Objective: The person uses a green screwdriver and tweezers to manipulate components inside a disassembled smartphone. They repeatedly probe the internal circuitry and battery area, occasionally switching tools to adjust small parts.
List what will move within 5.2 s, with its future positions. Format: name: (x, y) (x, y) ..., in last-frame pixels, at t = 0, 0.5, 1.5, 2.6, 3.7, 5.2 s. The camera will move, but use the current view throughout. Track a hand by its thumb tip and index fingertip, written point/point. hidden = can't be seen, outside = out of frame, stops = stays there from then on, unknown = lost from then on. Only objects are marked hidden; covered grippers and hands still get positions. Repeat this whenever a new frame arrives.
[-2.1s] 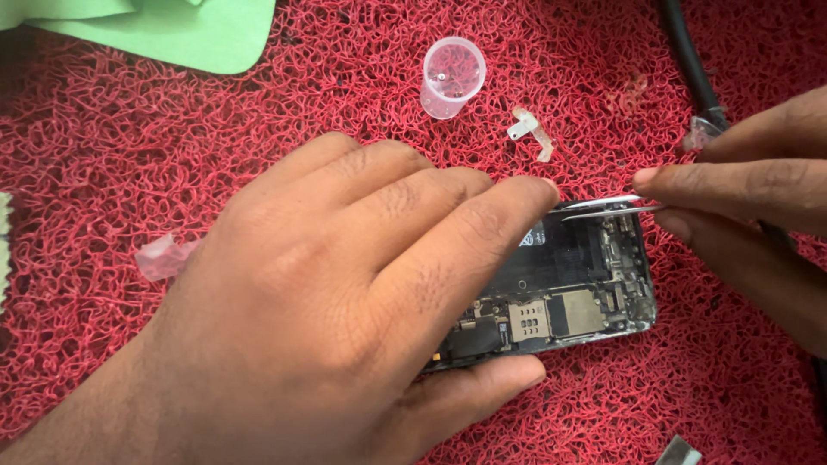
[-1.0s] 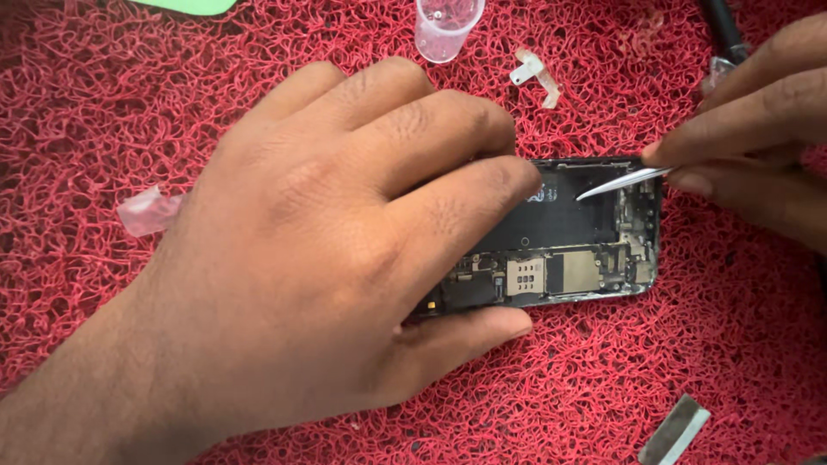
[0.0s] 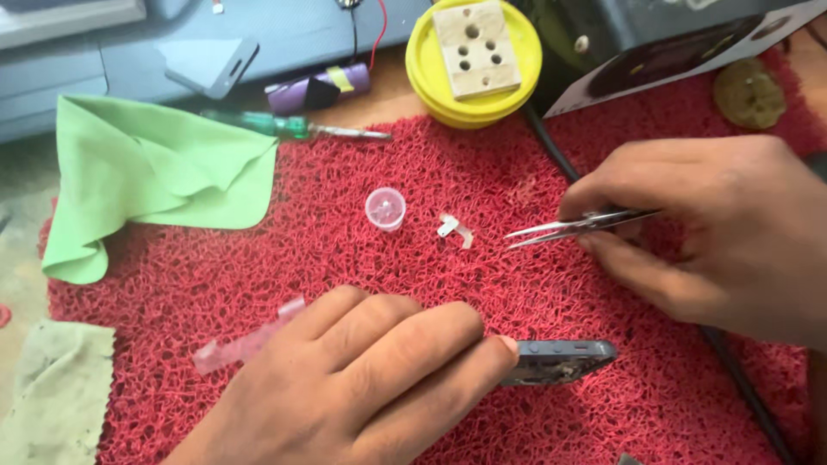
opened black smartphone: (519, 362) (509, 359) (452, 344) (451, 342) (450, 338) (444, 331)
metal tweezers: (594, 222) (594, 224) (595, 278) (576, 281) (621, 273) (595, 296)
left hand: (440, 407)/(494, 341) (456, 404)/(528, 330) (452, 415)/(477, 283) (460, 420)/(462, 276) (457, 412)/(449, 279) (460, 402)/(437, 267)
right hand: (593, 245)/(572, 211) (589, 249)/(574, 213) (606, 301)/(572, 265) (591, 301)/(564, 266) (622, 291)/(605, 252) (610, 319)/(588, 288)

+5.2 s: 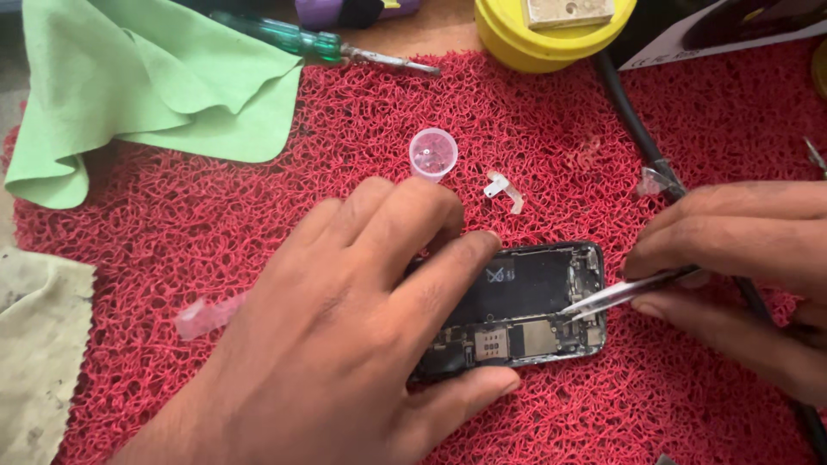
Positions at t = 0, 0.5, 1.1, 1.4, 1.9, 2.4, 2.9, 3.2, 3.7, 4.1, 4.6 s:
opened black smartphone: (488, 311) (481, 310) (478, 310) (475, 314) stops
metal tweezers: (640, 287) (659, 319) (659, 306) (647, 315) (662, 311) (661, 311) (665, 281) (648, 304) (629, 316) (631, 299) (631, 287)
left hand: (500, 392)/(487, 238) (504, 400)/(474, 238) (496, 394)/(471, 238) (499, 402)/(468, 240) (491, 393)/(461, 238) (489, 389)/(465, 243) (490, 384)/(459, 235) stops
right hand: (653, 313)/(632, 277) (656, 341)/(640, 306) (653, 336)/(641, 307) (627, 335)/(625, 309) (638, 332)/(634, 306) (632, 330)/(629, 306) (640, 303)/(638, 289) (599, 334)/(580, 284) (588, 342)/(567, 291) (600, 320)/(576, 279) (596, 304)/(576, 262)

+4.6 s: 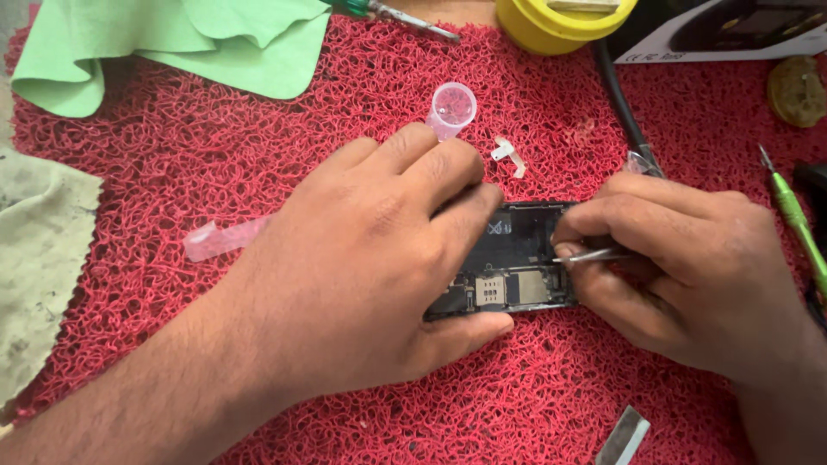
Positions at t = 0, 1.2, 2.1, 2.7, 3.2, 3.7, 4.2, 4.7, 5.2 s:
opened black smartphone: (488, 260) (491, 256) (490, 255) (492, 256) (493, 263) (510, 253) (495, 262) (488, 276) (511, 294)
metal tweezers: (615, 253) (646, 279) (620, 277) (607, 265) (593, 297) (612, 287) (631, 276) (612, 287) (671, 251)
left hand: (496, 331)/(483, 189) (505, 335)/(484, 192) (507, 329)/(485, 186) (507, 330)/(490, 189) (456, 254)/(482, 204) (461, 259)/(474, 221) (507, 335)/(494, 195) (502, 362)/(524, 179) (492, 194)/(499, 183)
right hand: (582, 269)/(571, 229) (620, 300)/(602, 273) (615, 292)/(605, 253) (604, 280)/(599, 242) (591, 297)/(604, 276) (589, 294)/(599, 276) (624, 293)/(624, 257) (625, 296)/(605, 262) (639, 248)/(647, 245)

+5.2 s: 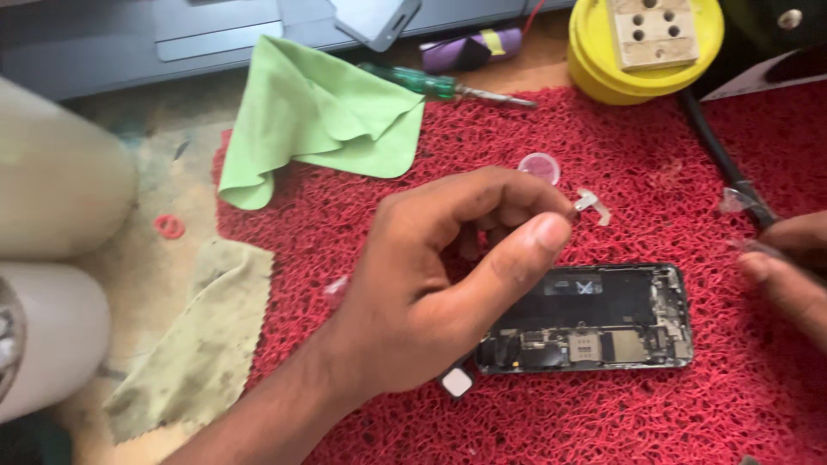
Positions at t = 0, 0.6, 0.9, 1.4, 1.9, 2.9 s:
opened black smartphone: (584, 318) (597, 336) (581, 329) (571, 310) (572, 314) (616, 308)
metal tweezers: (791, 261) (793, 329) (707, 357) (755, 343) (779, 321) (753, 394)
left hand: (558, 237)/(566, 223) (507, 412)/(520, 319) (490, 396)/(496, 339) (538, 385)/(510, 319) (530, 381)/(505, 349) (574, 364)/(603, 318)
right hand: (748, 260)/(758, 256) (720, 322)/(708, 307) (709, 367)/(672, 332) (731, 343)/(715, 315) (758, 321)/(742, 298) (769, 379)/(767, 360)

